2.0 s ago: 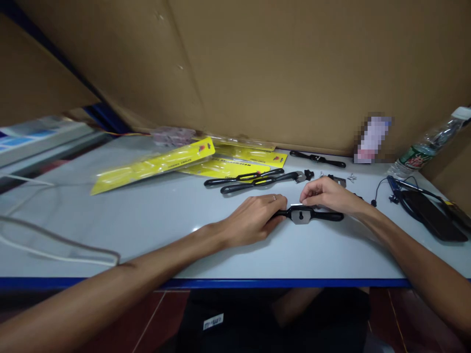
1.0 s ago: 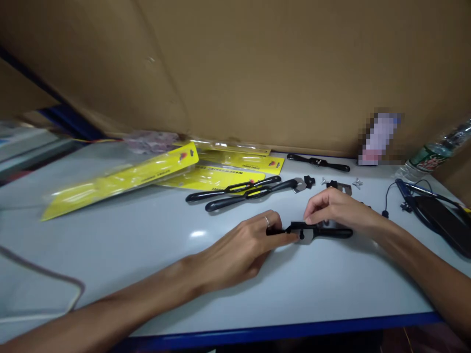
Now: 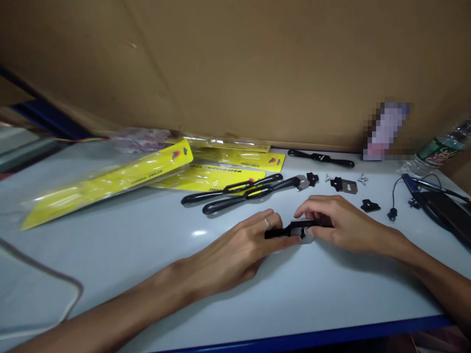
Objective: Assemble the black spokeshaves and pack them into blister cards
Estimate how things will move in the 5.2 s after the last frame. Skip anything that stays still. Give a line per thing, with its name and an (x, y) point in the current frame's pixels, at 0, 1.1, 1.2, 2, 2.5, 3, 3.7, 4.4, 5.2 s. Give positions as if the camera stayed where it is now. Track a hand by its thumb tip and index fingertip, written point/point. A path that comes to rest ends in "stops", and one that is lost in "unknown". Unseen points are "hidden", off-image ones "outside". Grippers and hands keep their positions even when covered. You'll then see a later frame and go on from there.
black spokeshave body: (302, 228) (300, 216) stops
slotted steel blade: (303, 234) (300, 221) (301, 224) (301, 223) (303, 222) (302, 222) (303, 224) (300, 217) (296, 209)
black cap plate: (337, 183) (337, 183) (337, 183) (337, 183) (339, 183) (338, 182) (299, 219) stops
left hand: (260, 245)/(304, 243) (267, 230)/(300, 227) stops
right hand: (311, 229)/(295, 224) (307, 219)/(294, 216) (307, 220)/(295, 219) (308, 215)/(297, 210) (340, 181)/(339, 175) (336, 189)/(337, 180) (309, 214)/(306, 216) (309, 211)/(302, 217) (305, 214)/(299, 206)

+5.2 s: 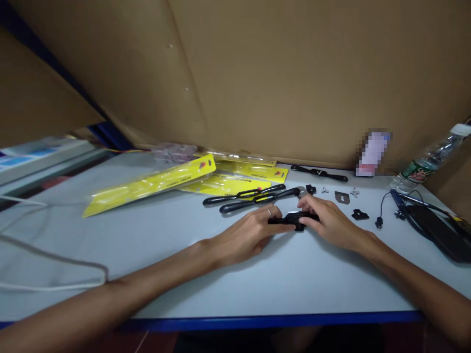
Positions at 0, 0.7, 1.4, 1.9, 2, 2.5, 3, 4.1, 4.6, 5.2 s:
black spokeshave body: (297, 220) (288, 220) stops
black cap plate: (298, 223) (290, 226) stops
left hand: (269, 228)/(297, 228) (255, 233)/(288, 230) (252, 237)/(288, 230) (250, 235)/(289, 225) (252, 234)/(289, 227) stops
right hand: (302, 218)/(297, 211) (301, 225)/(291, 217) (296, 230)/(290, 214) (296, 227)/(292, 221) (296, 227)/(292, 221) (298, 226)/(293, 220) (302, 226)/(292, 222) (295, 229)/(292, 222) (358, 193)/(353, 188) (355, 192)/(350, 193)

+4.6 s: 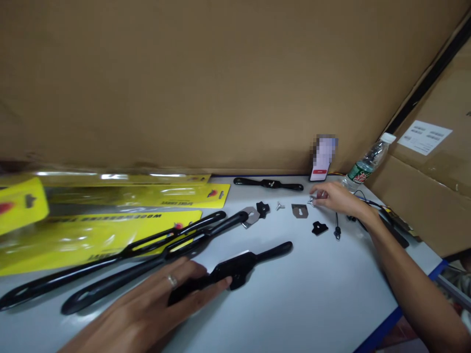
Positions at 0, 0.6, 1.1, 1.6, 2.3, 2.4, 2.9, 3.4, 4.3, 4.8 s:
black spokeshave body: (234, 268) (237, 265) (238, 264) (242, 264) (241, 263) (241, 263) (244, 262) (242, 262) (238, 266) (239, 267)
slotted steel blade: (231, 259) (234, 257) (236, 256) (239, 255) (241, 255) (241, 255) (242, 254) (238, 257) (243, 255) (243, 254)
black cap plate: (238, 274) (240, 272) (240, 270) (245, 269) (240, 269) (240, 270) (245, 268) stops
silver wing screw: (311, 200) (308, 198) (316, 195) (257, 258) (249, 267) (248, 268) (243, 275) (241, 276) (236, 278) (237, 278)
right hand: (316, 200)/(311, 195) (313, 199)/(308, 201) (319, 194)/(317, 195) (258, 254)/(262, 260) (239, 277)/(232, 282) (239, 280)/(232, 282) (241, 287)/(248, 283) (243, 269)/(238, 281) (251, 272)/(278, 293) (249, 280)/(262, 288)

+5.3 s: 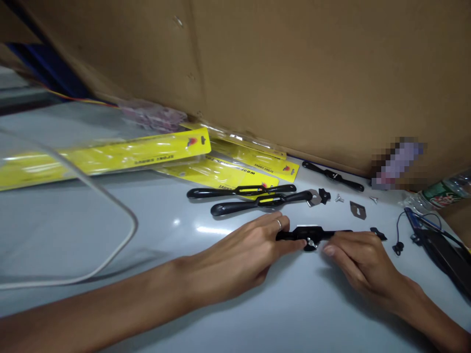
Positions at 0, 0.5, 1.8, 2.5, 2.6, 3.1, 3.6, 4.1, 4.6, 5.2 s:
black spokeshave body: (308, 234) (308, 234) (307, 240) (308, 240) (308, 239) (311, 238) (311, 238) (313, 238) (322, 243) (320, 245)
silver wing screw: (311, 243) (311, 242) (313, 246) (313, 246) (313, 245) (313, 247) (314, 249) (312, 247) (309, 245) (305, 234)
left hand: (263, 251)/(306, 246) (265, 252)/(306, 245) (266, 252)/(309, 249) (267, 251)/(309, 250) (266, 250)/(307, 251) (264, 253)/(307, 253) (264, 251)/(309, 251) (266, 250)/(310, 251) (272, 244)/(315, 249) (280, 229)/(297, 212)
right hand: (326, 243)/(335, 272) (318, 252)/(319, 276) (320, 241)/(336, 268) (322, 255)/(327, 268) (327, 252)/(312, 245) (318, 248)/(319, 253) (325, 252)/(309, 243) (314, 255)/(318, 255) (309, 249)/(315, 249) (327, 232)/(325, 219)

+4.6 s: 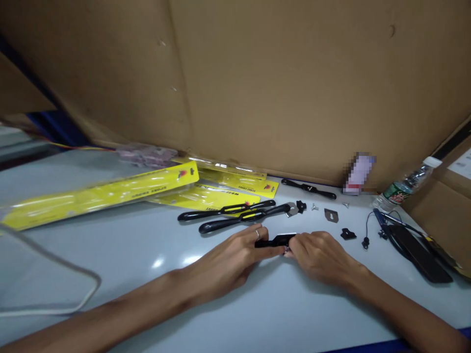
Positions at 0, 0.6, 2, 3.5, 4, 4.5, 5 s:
black spokeshave body: (287, 240) (293, 255) (327, 203) (327, 207) stops
silver wing screw: (287, 250) (286, 246) hidden (326, 202) stops
black spokeshave body: (252, 217) (252, 217) (255, 213) (270, 239) (274, 241) (290, 257) (291, 256)
slotted steel blade: (331, 215) (331, 215) (331, 215) (330, 215) (334, 216) (295, 243) (294, 244)
left hand: (252, 253)/(290, 252) (260, 239)/(275, 223) (244, 213)/(250, 208) (256, 244)/(249, 242) (256, 245)/(261, 237) (271, 257)/(277, 253) (269, 260)/(277, 260)
right hand: (286, 253)/(292, 253) (302, 236)/(300, 226) (334, 203)/(332, 203) (331, 220)/(332, 213) (334, 223)/(334, 212) (292, 239)/(290, 233) (294, 235)/(288, 232)

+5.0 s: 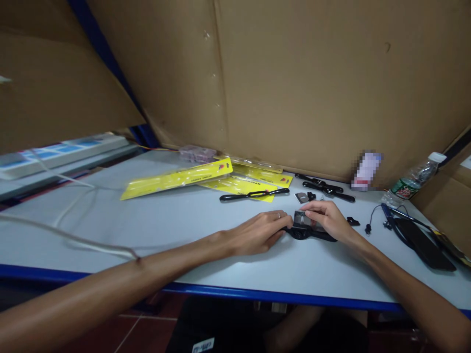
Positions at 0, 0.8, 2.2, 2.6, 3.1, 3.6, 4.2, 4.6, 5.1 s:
slotted steel blade: (302, 220) (301, 231) (301, 235) (300, 233) (299, 228) stops
black cap plate: (353, 222) (353, 222) (353, 222) (353, 222) (352, 221) (312, 215) (310, 214) (296, 222) (296, 223)
silver wing screw: hidden hidden hidden (346, 195) hidden hidden hidden (321, 219) hidden
left hand: (283, 231)/(289, 232) (273, 234)/(299, 236) (272, 233)/(296, 237) (272, 231)/(296, 237) (272, 229)/(295, 233) stops
right hand: (303, 214)/(298, 214) (305, 224)/(305, 225) (314, 207)/(312, 213) (349, 197)/(344, 198) (353, 227)/(354, 220) (312, 214)/(304, 200) (310, 213)/(313, 209) (301, 221)/(304, 222) (301, 220)/(305, 223)

